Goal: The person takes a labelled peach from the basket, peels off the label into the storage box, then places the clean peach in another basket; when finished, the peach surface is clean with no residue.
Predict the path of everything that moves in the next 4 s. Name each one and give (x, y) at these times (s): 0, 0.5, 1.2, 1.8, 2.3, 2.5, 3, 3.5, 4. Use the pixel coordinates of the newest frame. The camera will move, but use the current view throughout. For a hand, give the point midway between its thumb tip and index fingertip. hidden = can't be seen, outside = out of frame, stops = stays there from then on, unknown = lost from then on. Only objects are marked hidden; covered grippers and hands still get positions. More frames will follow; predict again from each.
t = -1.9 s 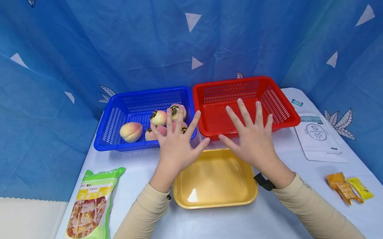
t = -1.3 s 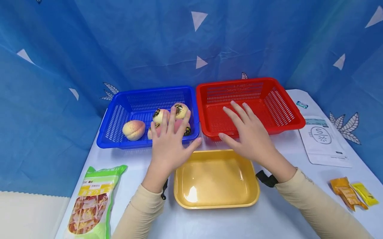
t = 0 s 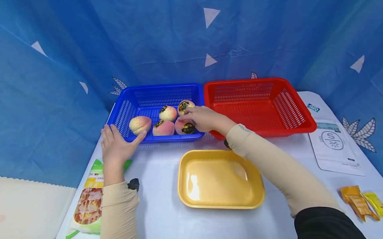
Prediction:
pink and yellow peach: (184, 125) (183, 125) (182, 126) (187, 113) (201, 112) (210, 113) (229, 118) (237, 127) (234, 135)
round black and gold label: (188, 128) (180, 129) (178, 131) (180, 116) (195, 112) (205, 112) (226, 117) (233, 126) (230, 137)
right hand: (183, 122) (180, 126) (179, 125) (184, 114) (198, 112) (207, 113) (228, 117) (234, 127) (232, 136)

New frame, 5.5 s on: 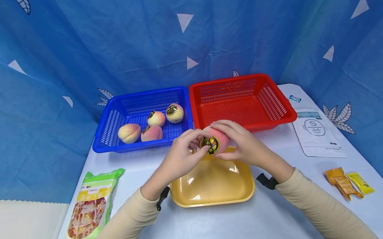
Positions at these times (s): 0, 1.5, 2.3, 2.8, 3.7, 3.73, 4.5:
pink and yellow peach: (216, 139) (240, 137) (249, 133) (258, 115) (253, 103) stops
round black and gold label: (210, 145) (222, 180) stops
left hand: (210, 144) (220, 181) (211, 155) (198, 127) stops
right hand: (213, 143) (240, 140) (248, 135) (258, 115) (252, 101) stops

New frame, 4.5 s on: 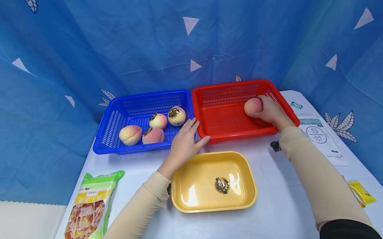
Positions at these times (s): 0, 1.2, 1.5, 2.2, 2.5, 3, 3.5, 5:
pink and yellow peach: (254, 108) (247, 103) stops
pink and yellow peach: (153, 136) (153, 136) (153, 136) (153, 136) (153, 136) (155, 135) (155, 135) (187, 119)
round black and gold label: (147, 132) (147, 132) (147, 132) (147, 132) (148, 132) (152, 131) (153, 130) (182, 116)
right hand: (255, 105) (218, 108) (193, 115) (157, 127) (153, 130) (154, 133) (154, 134) (183, 118)

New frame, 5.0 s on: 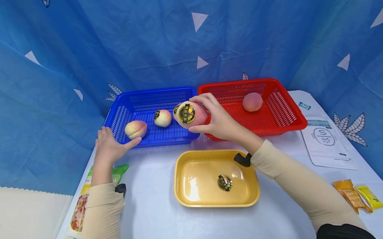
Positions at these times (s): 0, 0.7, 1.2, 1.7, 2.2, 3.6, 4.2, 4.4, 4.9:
pink and yellow peach: (191, 116) (208, 121) (211, 125) (212, 128) (212, 132) (231, 127) (242, 127) (243, 128) (250, 125)
round black and gold label: (187, 113) (203, 120) (207, 126) (207, 129) (205, 133) (211, 151) (219, 183) stops
left hand: (119, 132) (167, 121) (202, 124) (204, 129) (204, 134) (209, 153) (217, 186) (219, 188) (219, 171)
right hand: (188, 115) (205, 122) (208, 127) (208, 131) (207, 134) (228, 131) (241, 130) (242, 130) (251, 127)

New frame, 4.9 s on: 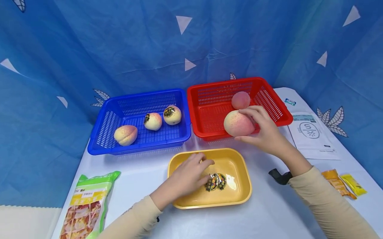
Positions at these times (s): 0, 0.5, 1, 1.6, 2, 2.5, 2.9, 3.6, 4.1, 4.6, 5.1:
pink and yellow peach: (239, 123) (256, 111) (253, 112) (252, 114) (253, 115) stops
left hand: (211, 170) (196, 130) (198, 129) unknown
right hand: (239, 126) (256, 109) (253, 110) (251, 112) (253, 111) (236, 105) (196, 113) (143, 124) (129, 128) stops

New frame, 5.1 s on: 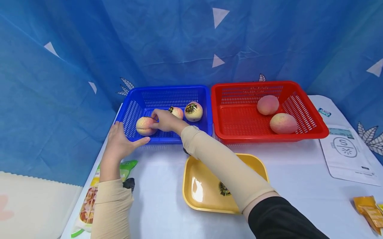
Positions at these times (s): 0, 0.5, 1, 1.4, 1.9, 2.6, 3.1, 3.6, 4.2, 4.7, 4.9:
pink and yellow peach: (147, 126) (145, 127) (146, 128) (151, 129) (154, 128) (168, 116) (192, 117) (201, 123) (207, 125) (211, 127) (212, 127)
round black and gold label: hidden (147, 119) (150, 123) (151, 125) (154, 126) (165, 114) (189, 115) (198, 122) (203, 125) (207, 128) (209, 129)
right hand: (149, 122) (147, 123) (145, 126) (149, 128) (151, 129) (163, 117) (187, 117) (198, 122) (202, 125) (204, 127) (207, 127)

